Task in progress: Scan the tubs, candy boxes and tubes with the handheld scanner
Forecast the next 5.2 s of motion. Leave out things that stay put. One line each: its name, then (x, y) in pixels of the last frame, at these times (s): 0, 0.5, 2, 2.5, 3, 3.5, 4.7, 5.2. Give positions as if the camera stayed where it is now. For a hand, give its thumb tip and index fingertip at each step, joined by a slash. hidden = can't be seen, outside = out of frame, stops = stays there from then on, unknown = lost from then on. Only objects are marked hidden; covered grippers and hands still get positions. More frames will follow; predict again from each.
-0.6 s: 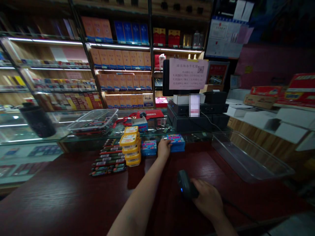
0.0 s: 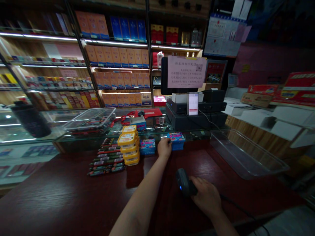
black handheld barcode scanner: (185, 182) (185, 183) (185, 186) (186, 187) (191, 183) stops
blue and pink candy box: (148, 144) (149, 145) (152, 159) (152, 159) (156, 159) (171, 148) (178, 137) (178, 136)
left hand: (171, 143)/(172, 140) (156, 153)/(154, 145) (149, 162)/(147, 160) (149, 163)/(146, 161) (153, 162)/(150, 157) (176, 156)/(179, 151) (174, 141)/(173, 140) (176, 141)/(175, 141)
right hand: (195, 190)/(188, 181) (196, 190)/(189, 180) (182, 200)/(187, 199) (183, 200)/(186, 191) (200, 190)/(196, 180) (200, 189)/(195, 180) stops

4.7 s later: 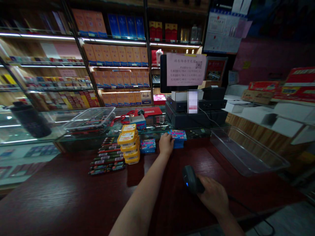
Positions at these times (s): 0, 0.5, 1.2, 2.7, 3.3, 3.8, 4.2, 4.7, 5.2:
black handheld barcode scanner: (191, 180) (191, 179) (192, 181) (182, 182) (185, 180) (187, 180) stops
blue and pink candy box: (148, 144) (148, 144) (148, 144) (153, 156) (153, 156) (156, 148) (177, 133) stops
left hand: (174, 140)/(173, 139) (175, 139)/(175, 140) (161, 151)/(155, 143) (150, 159)/(149, 156) (153, 160)/(150, 156) (157, 152)/(154, 150) (174, 136)/(179, 135) (170, 138)/(169, 135) (172, 137)/(172, 136)
right hand: (199, 187)/(195, 177) (199, 186)/(195, 177) (201, 186)/(196, 178) (178, 193)/(180, 184) (185, 190)/(187, 181) (197, 187)/(193, 178) stops

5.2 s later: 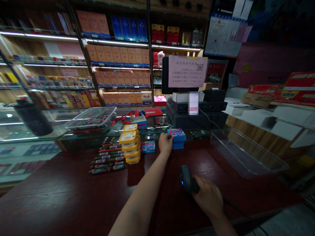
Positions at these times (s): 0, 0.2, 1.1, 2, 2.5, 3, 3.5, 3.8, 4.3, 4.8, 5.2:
blue and pink candy box: (148, 146) (148, 146) (151, 147) (154, 154) (155, 153) (154, 154) (170, 132) (178, 130) stops
left hand: (172, 138)/(173, 136) (168, 142)/(170, 138) (151, 154)/(154, 153) (149, 159)/(147, 159) (148, 158)/(147, 158) (148, 158)/(147, 158) (168, 136)/(168, 133) (180, 134)/(181, 135) (170, 136)/(170, 133) (174, 136)/(172, 136) (173, 141)/(172, 134)
right hand: (195, 186)/(191, 178) (195, 187)/(191, 178) (196, 188)/(192, 180) (183, 190)/(186, 186) (180, 191)/(185, 191) (194, 184)/(193, 177) stops

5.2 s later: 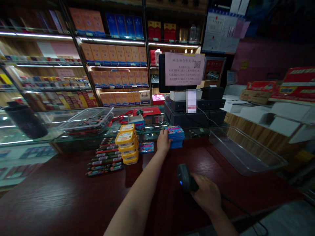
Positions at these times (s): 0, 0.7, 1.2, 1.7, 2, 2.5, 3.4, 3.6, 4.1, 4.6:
blue and pink candy box: (146, 147) (148, 148) (156, 151) (154, 153) (157, 154) (156, 154) (154, 152) (155, 147) (176, 130) (174, 130)
left hand: (171, 140)/(170, 133) (160, 153)/(154, 149) (162, 157)/(154, 150) (143, 150)/(151, 148) (148, 152)/(152, 150) (146, 152)/(152, 150) (158, 158)/(151, 151) (156, 151)/(151, 148) (174, 131)/(177, 130) (170, 135)/(169, 132)
right hand: (194, 185)/(190, 176) (193, 186)/(190, 177) (193, 186)/(190, 178) (193, 186)/(189, 178) (191, 187)/(189, 180) (177, 189)/(180, 184) (192, 185)/(189, 177) stops

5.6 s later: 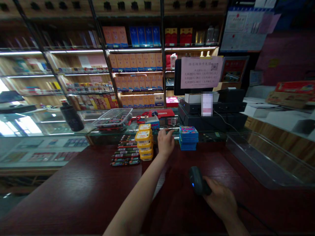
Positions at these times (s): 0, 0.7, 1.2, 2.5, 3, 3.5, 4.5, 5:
black handheld barcode scanner: (198, 181) (198, 183) (197, 183) (203, 179) (204, 180) stops
small tub with yellow lid: (143, 136) (143, 138) (155, 140) (175, 157) (185, 154) (191, 151) stops
left hand: (173, 137)/(175, 131) (143, 141)/(142, 135) (155, 141)/(152, 134) (178, 162)/(171, 154) (186, 160)/(182, 151) (185, 154)/(186, 149) (144, 151)/(139, 148) (151, 148)/(145, 143)
right hand: (207, 189)/(202, 179) (206, 190)/(202, 181) (206, 190)/(201, 182) (209, 187)/(207, 179) (211, 187)/(209, 177) (212, 188)/(209, 178) (209, 191)/(210, 182) (209, 189)/(207, 181)

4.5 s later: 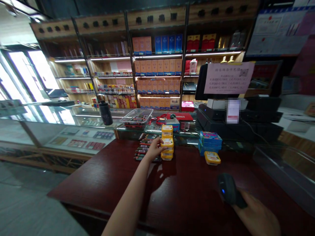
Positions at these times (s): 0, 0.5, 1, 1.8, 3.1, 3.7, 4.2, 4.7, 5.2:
black handheld barcode scanner: (229, 190) (228, 188) (223, 190) (226, 186) (230, 189) (231, 189) (231, 189) (231, 192) (231, 194)
small tub with yellow lid: (167, 142) (173, 140) (180, 147) (190, 158) (215, 150) (215, 152) stops
left hand: (167, 148)/(163, 144) (176, 145)/(170, 140) unknown
right hand: (234, 199)/(234, 191) (236, 196)/(232, 188) (223, 200)/(219, 190) (237, 198)/(232, 188) (239, 199)/(235, 188) (241, 199)/(236, 187) (240, 199)/(236, 188) (241, 201)/(237, 191) (239, 202)/(237, 192)

